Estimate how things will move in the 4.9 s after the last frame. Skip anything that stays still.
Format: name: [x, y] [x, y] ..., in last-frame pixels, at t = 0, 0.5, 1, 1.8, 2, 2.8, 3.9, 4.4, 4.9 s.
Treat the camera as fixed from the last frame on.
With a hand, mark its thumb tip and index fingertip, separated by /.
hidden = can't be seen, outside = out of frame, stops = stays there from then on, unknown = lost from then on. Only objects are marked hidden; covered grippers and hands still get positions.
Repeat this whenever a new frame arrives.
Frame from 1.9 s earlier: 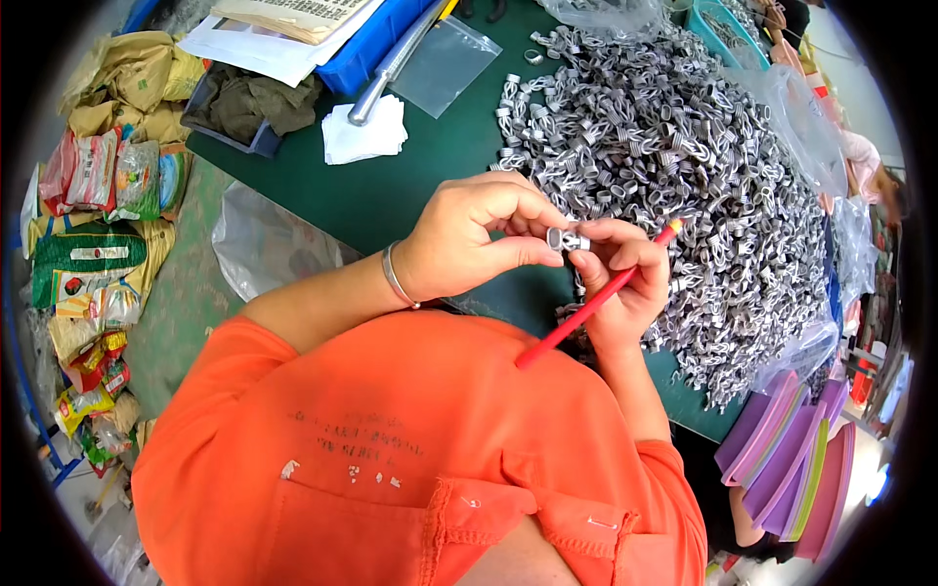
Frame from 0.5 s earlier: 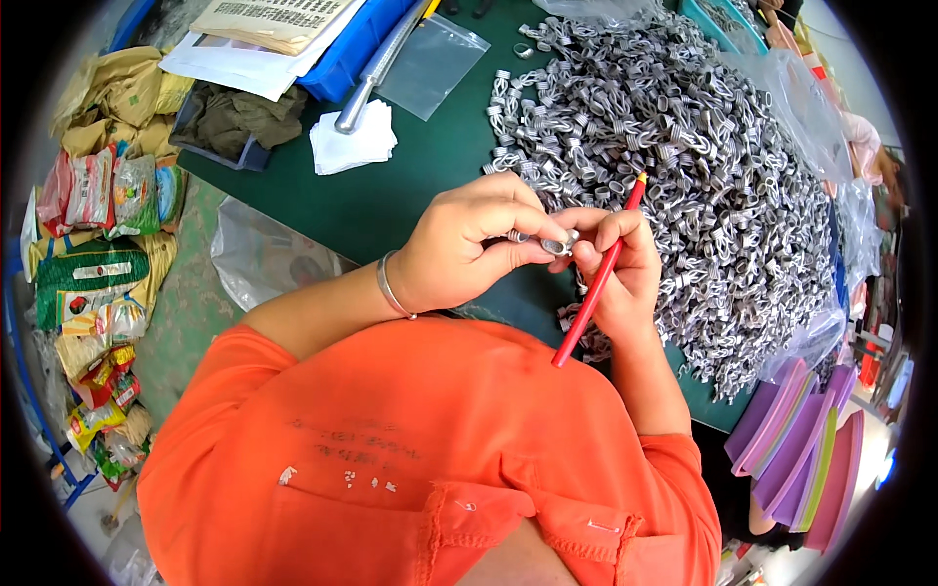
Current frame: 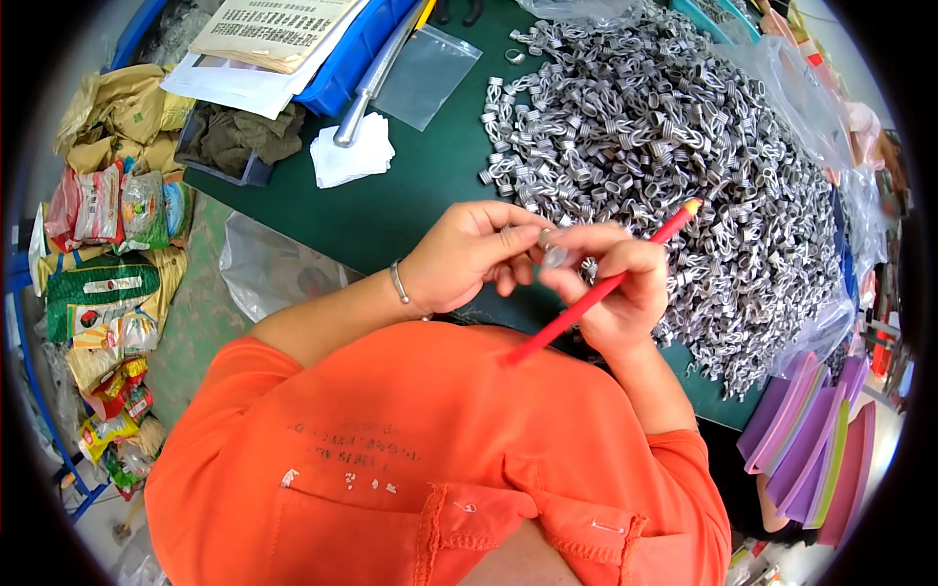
red pencil with yellow tip: [602, 287] [576, 208] [603, 276] [607, 212] [602, 197] [617, 283] [610, 269] [616, 290] [578, 196]
silver knot-shaped metal piece: [554, 252] [468, 216] [482, 240] hidden hidden hidden hidden hidden hidden
silver knot-shaped metal piece: hidden hidden [550, 249] [467, 242] [463, 209] [480, 224] hidden hidden hidden
silver knot-shaped metal piece: hidden hidden hidden hidden hidden hidden [543, 230] [564, 245] [463, 209]
left hand: [538, 232]/[553, 228] [512, 220]/[514, 203] [531, 260]/[543, 226] [504, 205]/[510, 213] [506, 203]/[507, 199] [526, 234]/[541, 215] [452, 275]/[468, 234] [534, 250]/[549, 224] [485, 205]/[488, 212]
right hand: [547, 274]/[601, 268] [571, 214]/[572, 208] [568, 253]/[598, 254] [596, 198]/[601, 192] [596, 202]/[599, 190] [571, 255]/[623, 259] [576, 225]/[603, 235] [572, 263]/[624, 264] [569, 187]/[576, 186]

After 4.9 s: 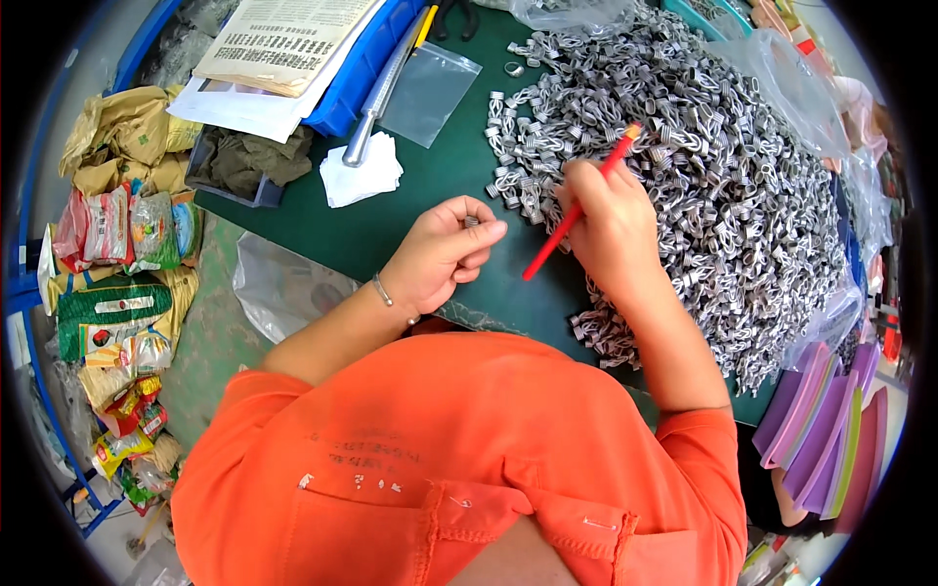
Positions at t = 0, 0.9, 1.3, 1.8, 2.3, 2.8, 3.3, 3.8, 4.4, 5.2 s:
red pencil with yellow tip: [582, 204] [592, 240] [604, 272] [593, 234] [566, 223] [622, 285] [644, 306] [611, 235] [624, 306] [616, 293]
silver knot-shaped metal piece: [472, 223] [481, 209] [488, 233] hidden hidden hidden hidden hidden hidden hidden
silver knot-shaped metal piece: hidden [526, 209] [549, 241] [490, 252] [480, 210] [510, 238] hidden hidden hidden hidden
silver knot-shaped metal piece: hidden hidden hidden hidden [526, 208] [567, 250] [479, 275] hidden hidden hidden
left hand: [493, 218]/[496, 224] [511, 218]/[515, 194] [528, 256]/[538, 221] [507, 216]/[525, 213] [516, 221]/[517, 203] [542, 262]/[555, 230] [492, 232]/[515, 231] [336, 313]/[333, 298] [540, 268]/[558, 250] [541, 252]/[552, 248]
right hand: [574, 196]/[579, 194] [558, 218]/[578, 222] [562, 252]/[600, 252] [557, 213]/[577, 216] [548, 227]/[552, 217] [583, 263]/[620, 264] [608, 262]/[645, 275] [614, 236]/[611, 229] [595, 280]/[622, 279] [596, 260]/[623, 265]

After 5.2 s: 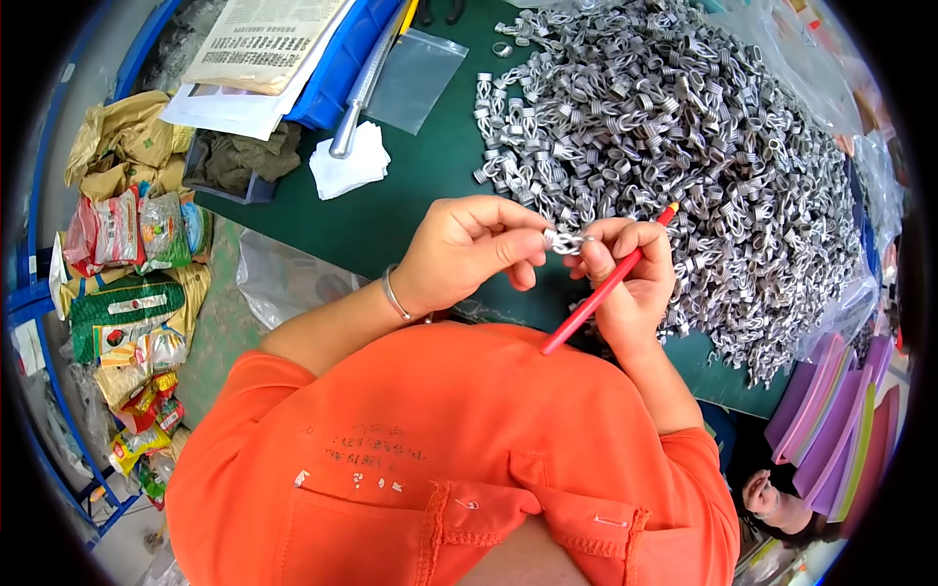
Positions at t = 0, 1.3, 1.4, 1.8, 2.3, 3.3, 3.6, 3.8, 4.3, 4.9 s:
red pencil with yellow tip: [613, 280] [599, 251] [590, 260] [536, 247] [542, 222] [551, 217] [578, 235] [744, 386] [734, 523] [738, 400]
silver knot-shaped metal piece: [567, 242] [504, 219] [505, 221] hidden hidden [495, 199] [480, 191] [479, 187] [501, 196] hidden
silver knot-shaped metal piece: hidden hidden hidden hidden [793, 501] [793, 501] [793, 501] [793, 501] [746, 508] [773, 350]
left hand: [530, 238]/[543, 233] [508, 202]/[529, 180] [506, 202]/[526, 183] [496, 202]/[514, 189] [477, 182]/[508, 182] [486, 170]/[496, 189] [472, 163]/[482, 178] [470, 152]/[478, 164] [499, 157]/[498, 175] [540, 213]/[548, 211]
right hand: [590, 245]/[620, 250] [579, 235]/[594, 237] [565, 244]/[583, 245] [519, 259]/[533, 255] [524, 234]/[546, 233] [528, 231]/[554, 231] [563, 241]/[585, 246] [747, 371]/[755, 371] [742, 509]/[736, 527] [739, 359]/[756, 389]

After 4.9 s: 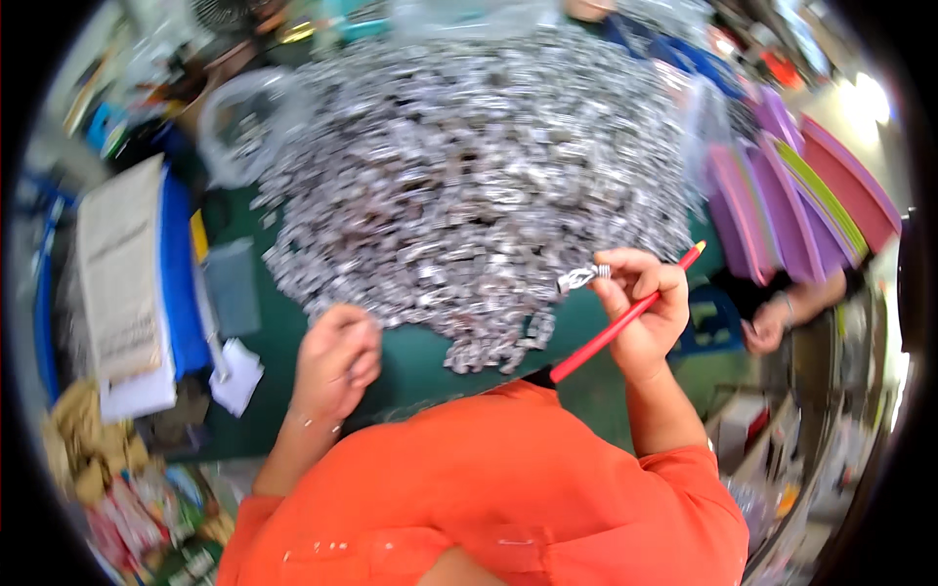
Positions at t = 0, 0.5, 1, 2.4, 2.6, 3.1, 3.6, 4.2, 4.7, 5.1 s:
red pencil with yellow tip: [632, 314] [492, 336] [482, 324] [475, 334] [474, 334] [473, 331] [471, 333] [479, 331] [483, 329] [480, 338]
silver knot-shaped metal piece: [583, 275] [395, 338] [395, 325] [386, 331] [389, 331] [389, 326] [382, 327] [380, 324] [382, 327] [366, 341]
left hand: [358, 327]/[363, 320] [402, 340]/[413, 331] [405, 345]/[397, 321] [400, 331]/[412, 338] [402, 335]/[414, 342] [412, 335]/[413, 332] [399, 329]/[396, 318] [397, 330]/[383, 317] [409, 330]/[396, 312] [410, 340]/[395, 320]
right hand: [602, 285]/[641, 290] [445, 326]/[484, 319] [441, 317]/[472, 304] [431, 330]/[464, 312] [434, 324]/[461, 310] [433, 318]/[461, 312] [429, 330]/[459, 311] [440, 314]/[467, 305] [449, 310]/[471, 304] [449, 321]/[471, 315]

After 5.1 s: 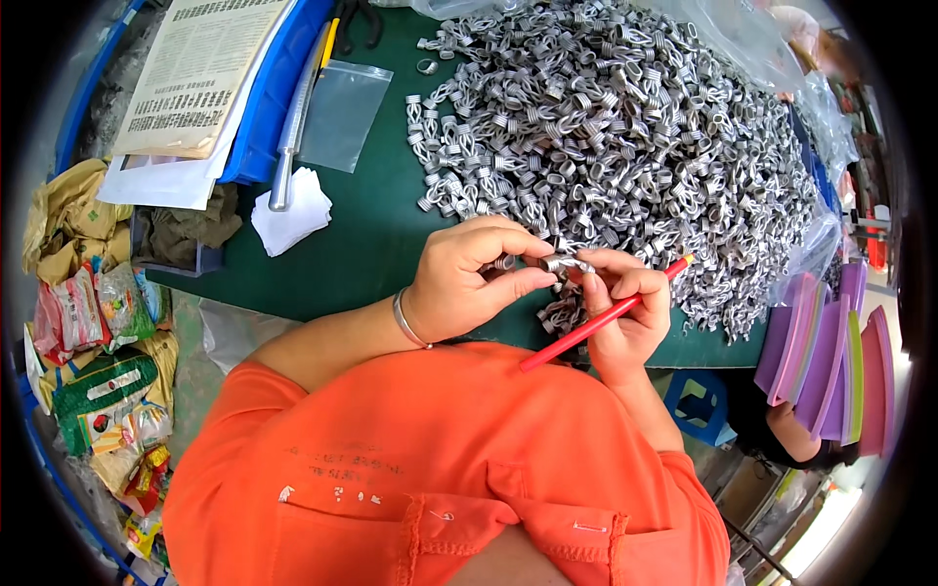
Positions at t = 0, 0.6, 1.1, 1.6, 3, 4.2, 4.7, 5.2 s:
red pencil with yellow tip: [608, 314] [619, 319] [602, 320] [617, 306] [626, 255] [596, 297] [600, 308] [664, 289]
silver knot-shaped metal piece: [567, 264] [569, 270] [563, 286] [574, 271] [296, 318] hidden hidden hidden
silver knot-shaped metal piece: hidden hidden hidden hidden hidden [541, 296] [535, 279] [477, 222]
left hand: [542, 276]/[545, 249] [539, 278]/[546, 253] [543, 301]/[549, 271] [544, 281]/[549, 261] [282, 281]/[296, 295] [527, 311]/[525, 287] [511, 286]/[515, 262] [523, 232]/[519, 212]
right hand: [588, 280]/[614, 287] [601, 284]/[626, 289] [571, 300]/[609, 305] [583, 285]/[626, 291] [608, 231]/[622, 245] [566, 283]/[596, 276] [551, 293]/[601, 293] [652, 240]/[677, 258]

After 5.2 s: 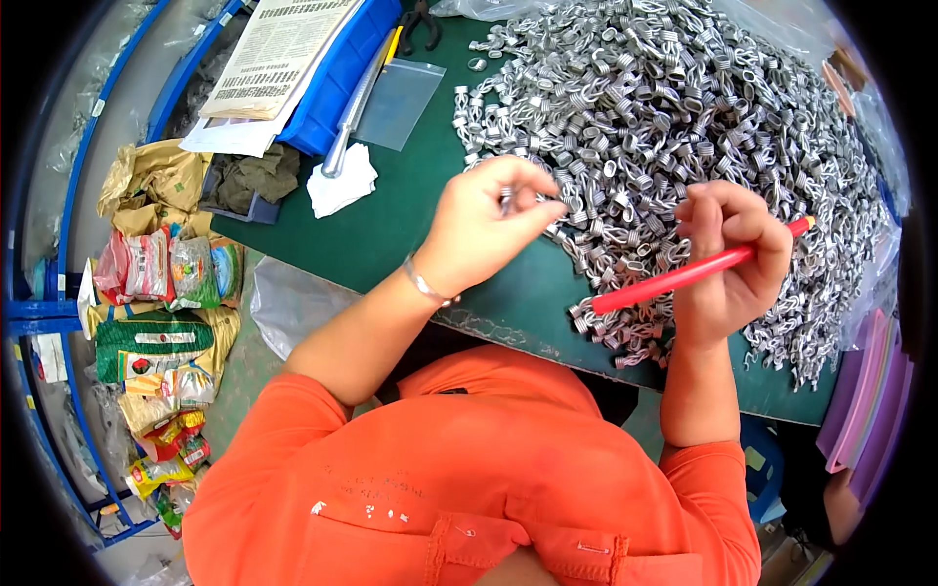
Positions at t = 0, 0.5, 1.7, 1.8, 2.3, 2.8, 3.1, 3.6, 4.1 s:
red pencil with yellow tip: [706, 265] [639, 241] [640, 288] [656, 295] [641, 245] [639, 254] [643, 251] [649, 269] [663, 261]
silver knot-shaped metal piece: [509, 198] [505, 196] [530, 272] [512, 246] hidden hidden hidden hidden hidden
silver knot-shaped metal piece: hidden [573, 199] [571, 248] [524, 235] [516, 227] [508, 218] [511, 227] [528, 230] hidden
silver knot-shaped metal piece: hidden hidden hidden hidden hidden [579, 217] [584, 214] [585, 227] [512, 203]
left hand: [557, 212]/[553, 190] [531, 190]/[536, 190] [549, 208]/[576, 220] [540, 192]/[545, 203] [532, 168]/[540, 168] [567, 227]/[566, 202] [566, 242]/[567, 201] [568, 231]/[579, 218] [542, 219]/[544, 198]
right hand: [687, 203]/[717, 223] [600, 223]/[633, 217] [572, 277]/[641, 268] [584, 279]/[652, 269] [601, 216]/[637, 226] [605, 225]/[642, 225] [603, 227]/[648, 227] [596, 243]/[657, 233] [642, 202]/[671, 220]

